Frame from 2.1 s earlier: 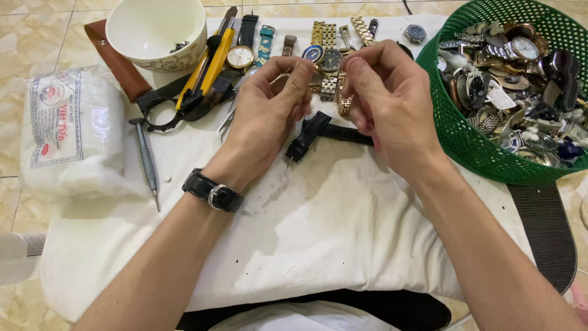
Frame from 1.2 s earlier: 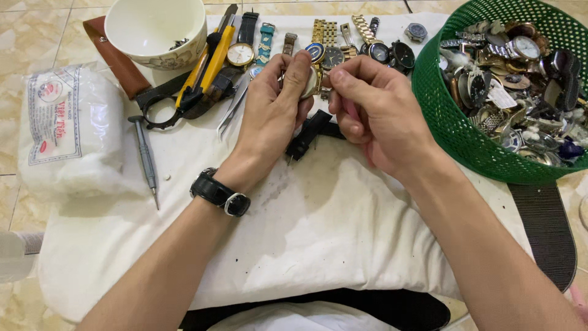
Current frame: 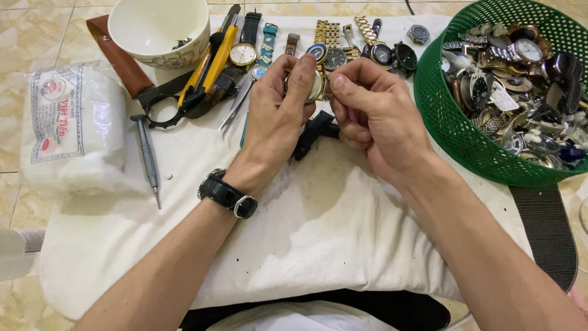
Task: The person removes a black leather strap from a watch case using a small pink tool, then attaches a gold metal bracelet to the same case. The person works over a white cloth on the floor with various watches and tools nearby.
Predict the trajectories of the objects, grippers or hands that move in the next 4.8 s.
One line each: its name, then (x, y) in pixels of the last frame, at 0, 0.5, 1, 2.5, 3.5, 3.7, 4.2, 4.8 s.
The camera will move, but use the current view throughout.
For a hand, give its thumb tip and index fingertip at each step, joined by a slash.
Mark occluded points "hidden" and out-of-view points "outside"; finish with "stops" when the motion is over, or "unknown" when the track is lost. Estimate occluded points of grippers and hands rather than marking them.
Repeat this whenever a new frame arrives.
gold watch case: (310, 85) (306, 87) (306, 89) (314, 90) (306, 77) (309, 80) (300, 78) (303, 75)
small pink tool: hidden hidden hidden hidden (362, 127) (363, 127) (357, 139) hidden
left hand: (311, 58)/(308, 87) (307, 60)/(305, 88) (305, 61)/(305, 87) (315, 63)/(306, 92) (300, 59)/(305, 77) (306, 65)/(311, 80) (296, 61)/(301, 75) (296, 61)/(300, 73)
right hand: (330, 78)/(339, 89) (328, 82)/(333, 93) (326, 86)/(330, 97) (329, 82)/(336, 92) (323, 83)/(326, 90) (326, 81)/(332, 92) (333, 86)/(317, 79) (327, 79)/(332, 80)

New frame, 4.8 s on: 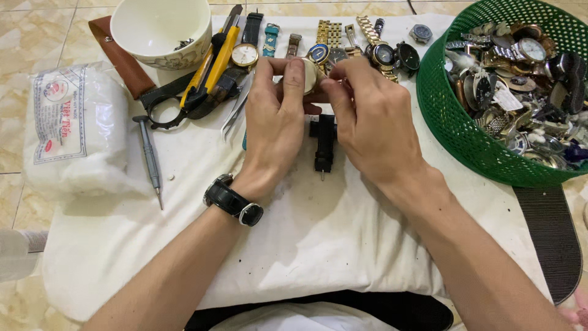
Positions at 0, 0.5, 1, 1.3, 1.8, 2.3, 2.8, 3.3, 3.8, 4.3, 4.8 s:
gold watch case: (305, 75) (312, 77) (315, 81) (313, 79) (311, 76) (315, 77) (315, 82) (316, 81) (311, 76) (315, 78) (316, 85)
small pink tool: hidden hidden hidden hidden (360, 142) (354, 122) (352, 119) (350, 116) (348, 114) (348, 109) (350, 126)
left hand: (298, 61)/(302, 73) (317, 70)/(309, 80) (312, 66)/(316, 76) (307, 61)/(316, 76) (302, 55)/(306, 78) (306, 56)/(301, 87) (310, 58)/(302, 86) (310, 58)/(312, 81) (304, 51)/(300, 78) (310, 54)/(307, 80) (309, 60)/(312, 96)
right hand: (330, 79)/(335, 80) (334, 75)/(345, 96) (340, 76)/(341, 89) (335, 74)/(331, 94) (334, 73)/(329, 94) (337, 73)/(339, 90) (336, 74)/(335, 94) (337, 72)/(336, 90) (339, 76)/(339, 80) (337, 74)/(346, 83) (335, 81)/(345, 87)

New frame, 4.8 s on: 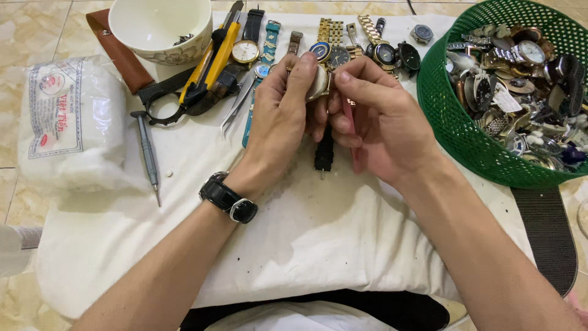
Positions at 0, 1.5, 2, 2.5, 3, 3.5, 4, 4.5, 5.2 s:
gold watch case: (318, 83) (310, 89) (308, 90) (308, 90) (307, 91) (306, 90) (304, 91) (303, 93) (305, 96)
left hand: (312, 57)/(314, 93) (309, 55)/(305, 88) (305, 58)/(306, 90) (301, 60)/(307, 90) (301, 60)/(309, 86) (297, 56)/(294, 93) (296, 59)/(301, 91) (296, 60)/(297, 94) (298, 64)/(297, 98)
right hand: (337, 79)/(347, 85) (332, 91)/(340, 91) (328, 94)/(338, 96) (328, 90)/(334, 94) (330, 91)/(331, 93) (326, 83)/(337, 89) (323, 92)/(334, 92) stops

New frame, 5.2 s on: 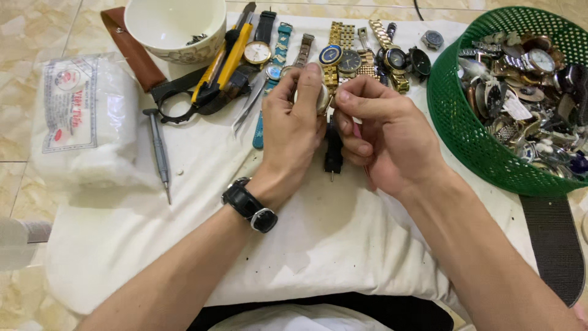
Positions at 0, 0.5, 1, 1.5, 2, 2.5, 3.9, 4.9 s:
gold watch case: (320, 98) (319, 99) (323, 99) (320, 103) (320, 106) (304, 93) (313, 87) (317, 80)
left hand: (315, 66)/(312, 100) (310, 66)/(307, 102) (315, 68)/(312, 102) (311, 69)/(310, 103) (307, 71)/(306, 105) (324, 61)/(318, 96) (297, 49)/(321, 75) (311, 45)/(327, 70)
right hand: (339, 98)/(347, 97) (335, 101)/(343, 102) (339, 97)/(347, 99) (336, 106)/(345, 103) (330, 108)/(340, 109) (342, 94)/(347, 101) (339, 87)/(335, 107) (339, 87)/(346, 104)

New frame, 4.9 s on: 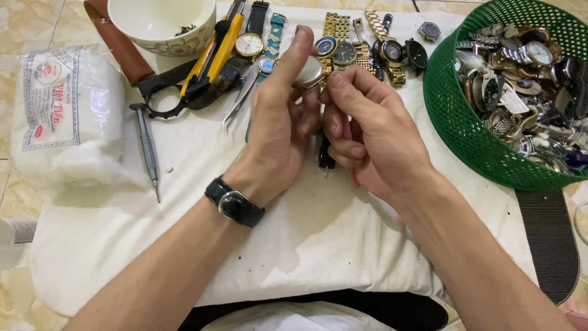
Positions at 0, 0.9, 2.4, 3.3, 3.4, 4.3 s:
gold watch case: (309, 73) (280, 75) (315, 91) (316, 92) (316, 91) (317, 102)
small pink tool: (347, 129) (357, 127) (351, 127) (345, 129) (345, 129) (362, 174)
left hand: (301, 35)/(319, 62) (300, 43)/(311, 71) (317, 54)/(313, 86) (312, 56)/(301, 94) (315, 57)/(301, 90) (313, 64)/(297, 98)
right hand: (331, 79)/(339, 97) (341, 73)/(339, 94) (339, 83)/(337, 93) (330, 86)/(334, 94) (330, 86)/(335, 96) (328, 95)/(338, 101)

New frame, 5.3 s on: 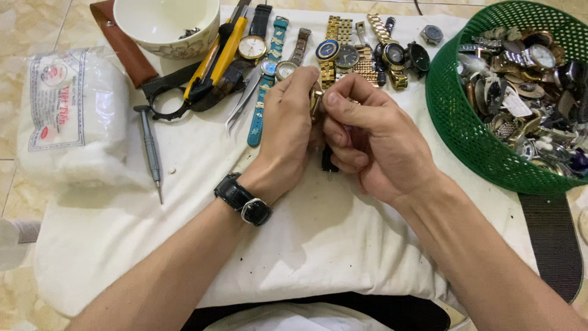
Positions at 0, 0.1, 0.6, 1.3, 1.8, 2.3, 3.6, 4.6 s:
small pink tool: (351, 138) (352, 137) (365, 183) hidden hidden hidden hidden hidden
left hand: (314, 70)/(296, 99) (317, 70)/(299, 100) (312, 64)/(297, 98) (317, 74)/(300, 100) (321, 72)/(301, 100) (321, 77)/(299, 99) (306, 55)/(311, 94) (312, 56)/(305, 97)
right hand: (327, 97)/(339, 105) (330, 93)/(340, 102) (332, 96)/(342, 105) (329, 91)/(340, 104) (333, 91)/(342, 106) (335, 95)/(344, 111) (336, 108)/(331, 112) (327, 109)/(336, 117)

